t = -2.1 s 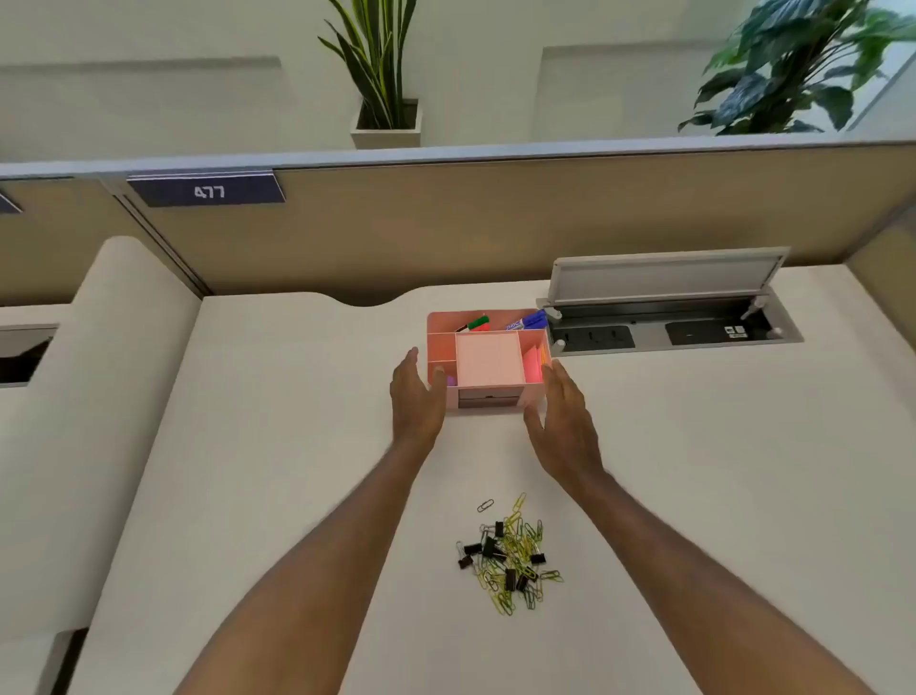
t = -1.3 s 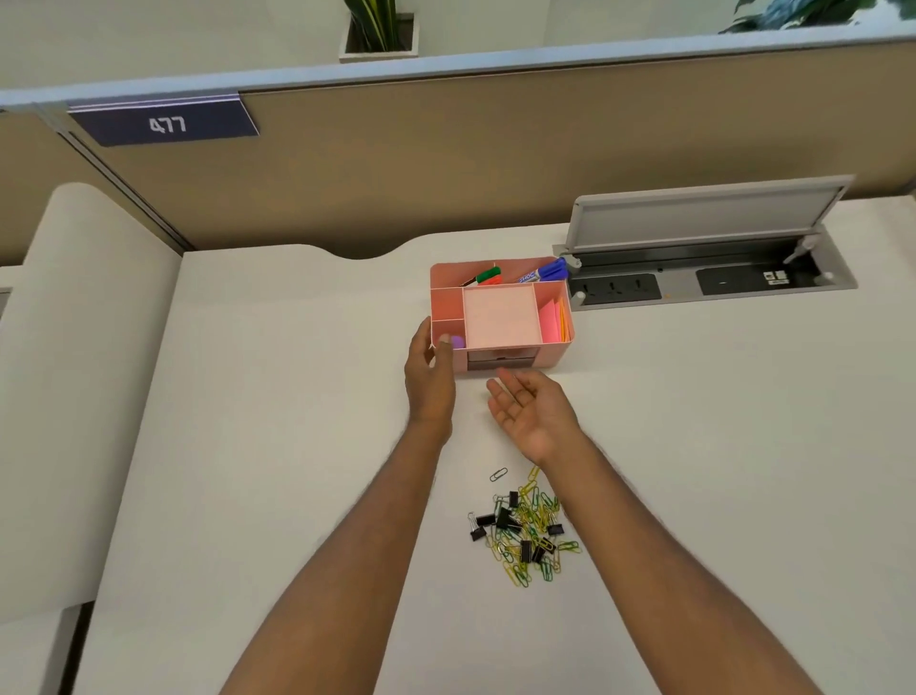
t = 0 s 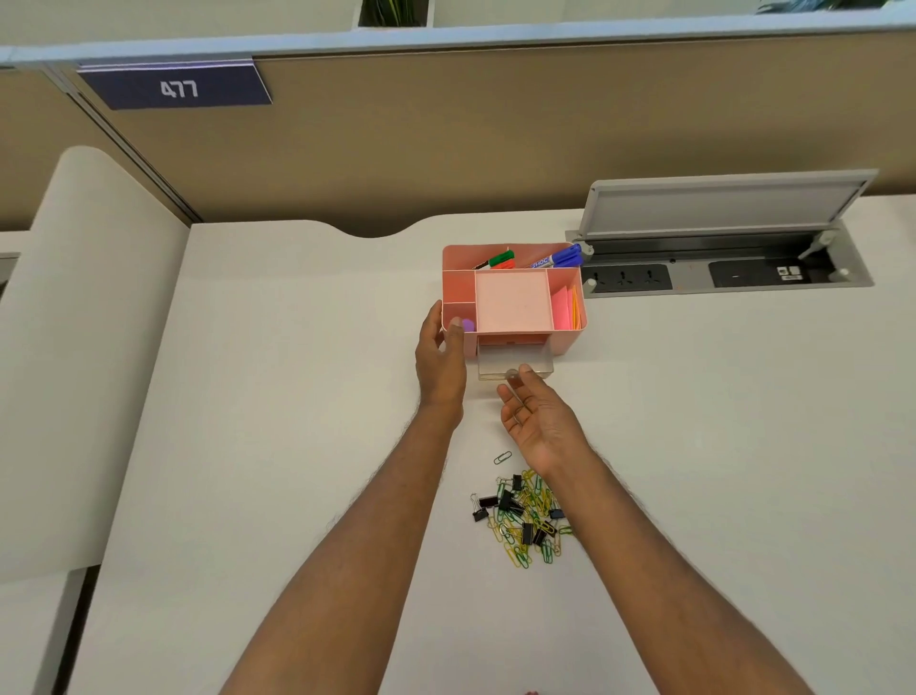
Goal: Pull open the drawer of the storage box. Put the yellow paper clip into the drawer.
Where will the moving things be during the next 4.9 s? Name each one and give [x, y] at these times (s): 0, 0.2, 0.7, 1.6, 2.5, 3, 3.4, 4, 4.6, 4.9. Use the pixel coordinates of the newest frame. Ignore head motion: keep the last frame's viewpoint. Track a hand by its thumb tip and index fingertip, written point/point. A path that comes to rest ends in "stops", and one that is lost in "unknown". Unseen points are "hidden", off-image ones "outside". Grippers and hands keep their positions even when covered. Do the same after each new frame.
bunch of yellow paper clips: hidden hidden hidden hidden [567, 480] [575, 481] [589, 435] [508, 365] stops
left hand: [456, 316]/[443, 302] [456, 317]/[442, 303] [446, 349]/[429, 337] [505, 545]/[509, 519] [509, 530]/[516, 524] [531, 467]/[533, 437] [526, 459]/[534, 447] [496, 414]/[505, 410] [510, 361]/[521, 354] [528, 473]/[541, 460]
right hand: [518, 370]/[514, 373] [517, 370]/[512, 373] [548, 411]/[554, 404] [549, 510]/[541, 488] [573, 485]/[564, 469] [574, 495]/[566, 474] [580, 446]/[578, 422] [533, 353]/[513, 350] [579, 415]/[566, 405] [556, 506]/[546, 463]

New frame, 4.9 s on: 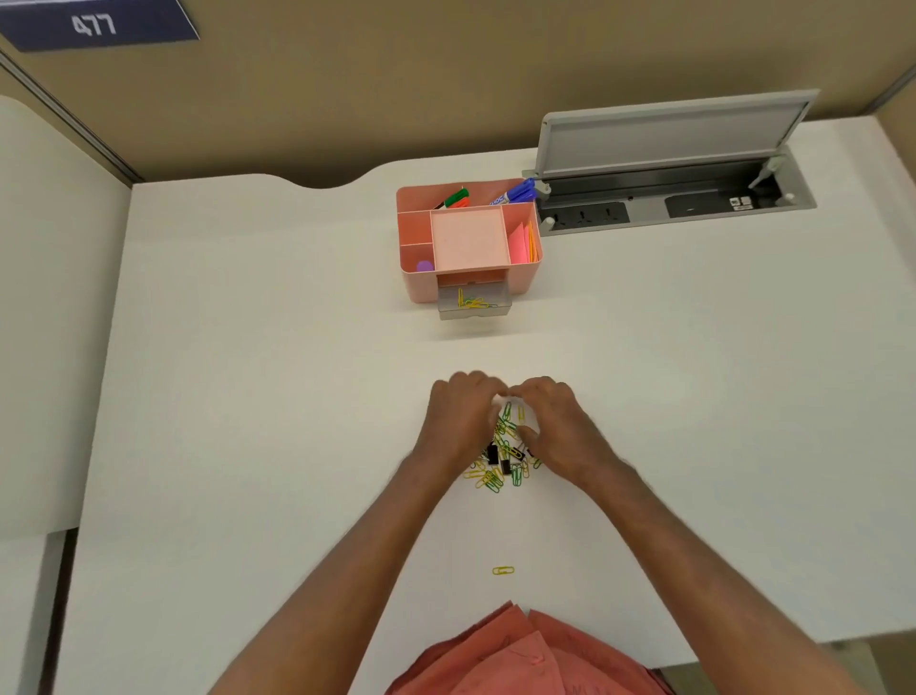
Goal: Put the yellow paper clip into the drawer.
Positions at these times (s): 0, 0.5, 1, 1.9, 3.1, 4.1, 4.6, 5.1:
left hand: [492, 403]/[505, 390] [497, 431]/[496, 405] [482, 422]/[488, 419] [455, 290]/[464, 287] [463, 397]/[467, 397] [480, 482]/[485, 489] [503, 568]/[508, 570] [488, 562]/[507, 549]
right hand: [521, 432]/[510, 394] [513, 433]/[502, 412] [532, 430]/[512, 420] [527, 398]/[523, 381] [503, 399]/[498, 392] [517, 420]/[504, 409] [529, 408]/[522, 403] [548, 429]/[541, 402]

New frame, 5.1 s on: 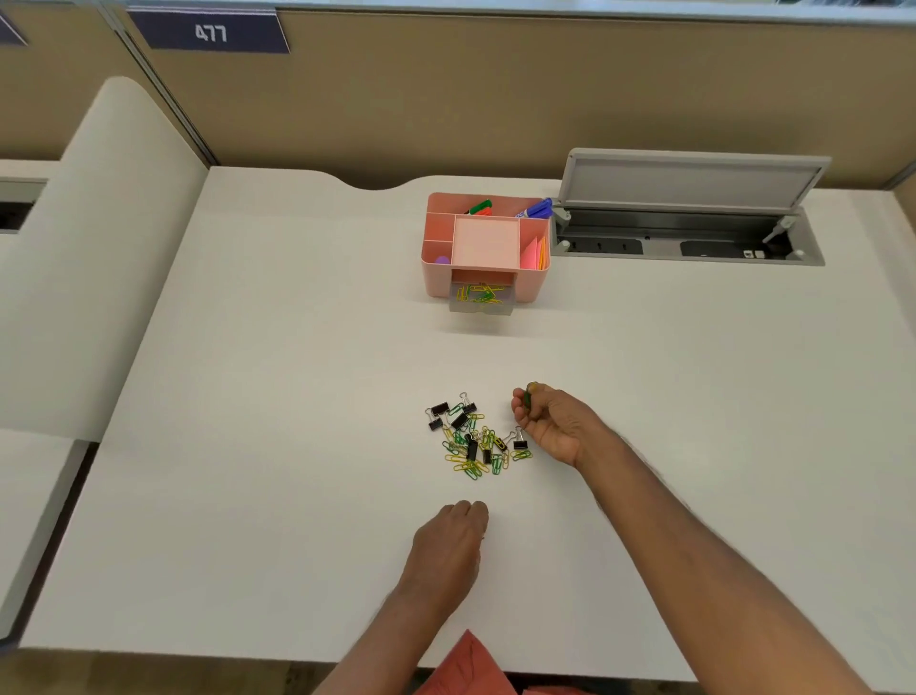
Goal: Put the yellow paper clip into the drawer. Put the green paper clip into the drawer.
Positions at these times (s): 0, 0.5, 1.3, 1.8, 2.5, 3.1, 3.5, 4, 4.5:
black binder clip: [435, 424] [435, 424] [435, 424] [435, 424] [434, 421] [433, 408] [433, 398] [431, 383] [431, 383]
black binder clip: [439, 410] [439, 410] [439, 410] [439, 410] [442, 409] [441, 408] [446, 383] stops
left hand: [456, 537]/[476, 529] [458, 485]/[472, 480] [466, 277]/[479, 277] [464, 320]/[470, 308] [438, 431]/[441, 404] [432, 416]/[435, 407] [436, 388]/[439, 381] [472, 450]/[469, 429] [471, 467]/[475, 453]
right hand: [532, 423]/[529, 395] [516, 298]/[496, 292] [521, 289]/[507, 285] [475, 392]/[476, 373] [466, 427]/[459, 416] [506, 401]/[502, 392] [528, 400]/[514, 387] [511, 465]/[510, 436] [515, 469]/[514, 458]

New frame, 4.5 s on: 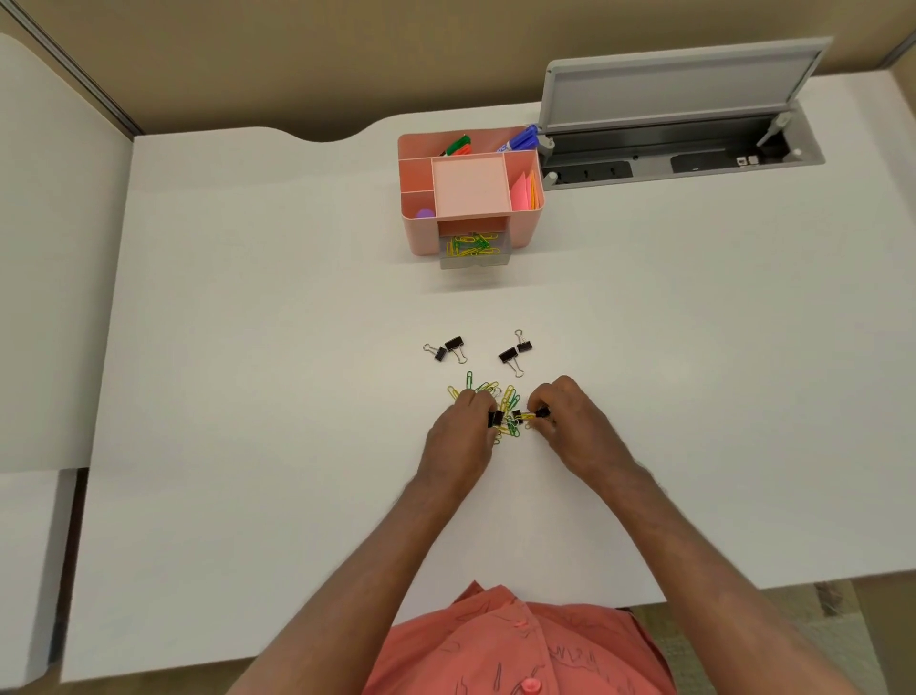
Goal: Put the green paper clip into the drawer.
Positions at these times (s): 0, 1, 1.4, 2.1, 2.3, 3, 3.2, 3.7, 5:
black binder clip: [495, 418] [484, 366] [489, 344] stops
black binder clip: [541, 413] [524, 347] [524, 342] [522, 323] stops
black binder clip: hidden [486, 402] [486, 402] [490, 411] [491, 410] [498, 328] [497, 319] stops
black binder clip: hidden [519, 417] [519, 417] [524, 419] [530, 413] [523, 342] stops
black binder clip: hidden [499, 420] [499, 420] [499, 420] [499, 420] [499, 420] [499, 420] [526, 410] [534, 424]
left hand: [490, 429]/[492, 415] [480, 365]/[481, 362] [486, 334]/[488, 331] [486, 414]/[484, 403] [490, 414]/[482, 403] [497, 333]/[491, 335] [481, 345]/[478, 341] [456, 389]/[448, 352] [482, 422]/[479, 413]
right hand: [535, 425]/[533, 414] [538, 361]/[532, 357] [543, 350]/[532, 338] [524, 432]/[522, 413] [527, 425]/[528, 409] [540, 340]/[539, 333] [520, 376]/[521, 370] [515, 401]/[510, 396] [531, 433]/[524, 424]

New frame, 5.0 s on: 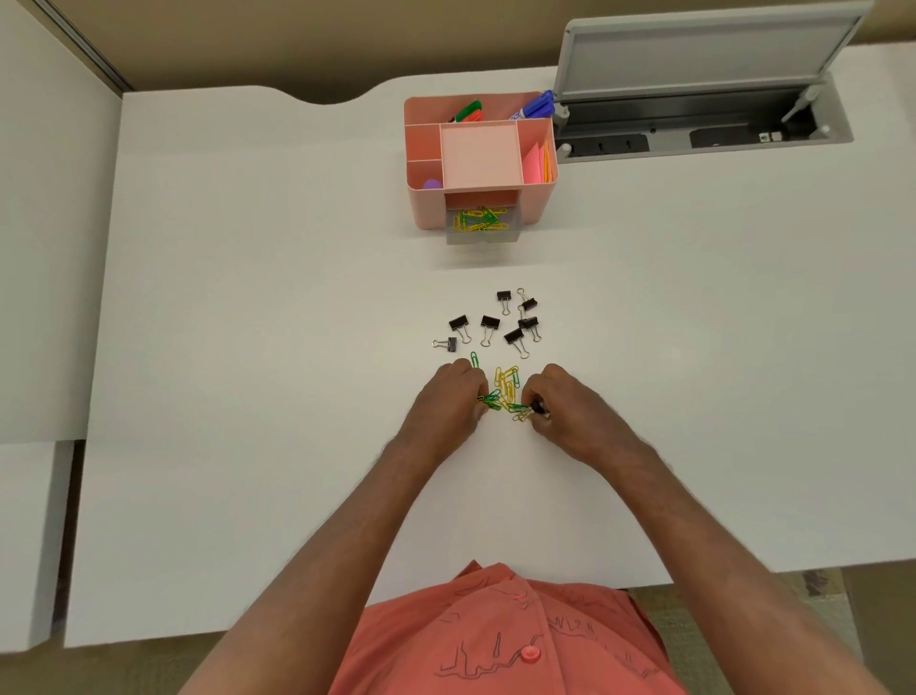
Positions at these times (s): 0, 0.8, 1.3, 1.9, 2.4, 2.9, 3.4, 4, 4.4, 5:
black binder clip: [538, 407] [542, 313] stops
bunch of yellow and green paper clips: hidden hidden hidden [512, 391] [533, 301] [480, 212] hidden hidden hidden hidden
bunch of green and yellow paper clips: [487, 400] [480, 390] [479, 389] [471, 393] [472, 389] [452, 340] [486, 206] hidden hidden hidden
left hand: [485, 404]/[483, 394] [479, 398]/[485, 394] [480, 394]/[485, 390] [476, 395]/[480, 393] [476, 390]/[480, 388] [450, 339]/[459, 332] [466, 202]/[479, 201] [483, 291]/[482, 275] [473, 427]/[475, 353] [483, 400]/[489, 400]
right hand: [535, 416]/[528, 407] [553, 319]/[545, 309] [508, 427]/[535, 379] [523, 396]/[510, 391] [530, 309]/[532, 299] [501, 210]/[482, 211] [527, 219]/[510, 215] [531, 307]/[524, 299] [519, 447]/[513, 367] [517, 399]/[505, 394]

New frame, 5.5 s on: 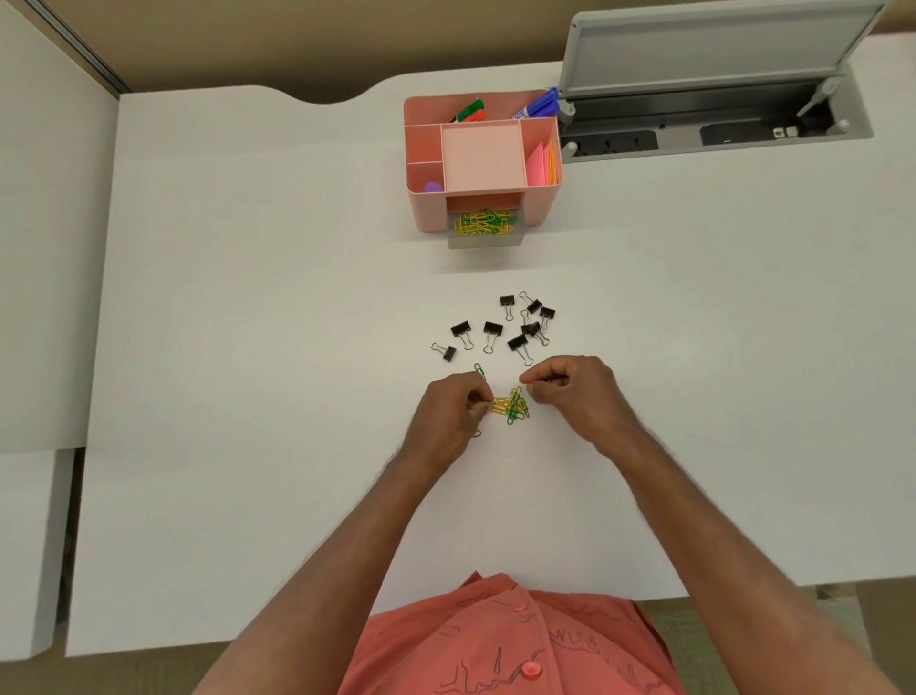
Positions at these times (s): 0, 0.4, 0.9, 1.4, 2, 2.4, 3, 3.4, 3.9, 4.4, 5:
bunch of green paper clips: [517, 407] [517, 407] [517, 407] [517, 407] [517, 407] [518, 403] [531, 398] [529, 347] [483, 210] hidden hidden
left hand: [483, 406]/[490, 408] [470, 398]/[482, 393] [452, 323]/[461, 317] [470, 204]/[484, 203] [487, 417]/[484, 363] [483, 415]/[485, 376] [494, 415]/[494, 397] [492, 407]/[496, 406] [490, 404]/[493, 407] [474, 370]/[479, 366] [469, 208]/[487, 207]
right hand: [530, 385]/[525, 380] [516, 224]/[504, 216] [512, 201]/[490, 205] [584, 317]/[562, 312] [502, 435]/[516, 372] [508, 417]/[505, 397] [522, 406]/[512, 400] [532, 346]/[529, 330] [498, 207]/[481, 207] [529, 279]/[518, 274] [490, 439]/[497, 413]

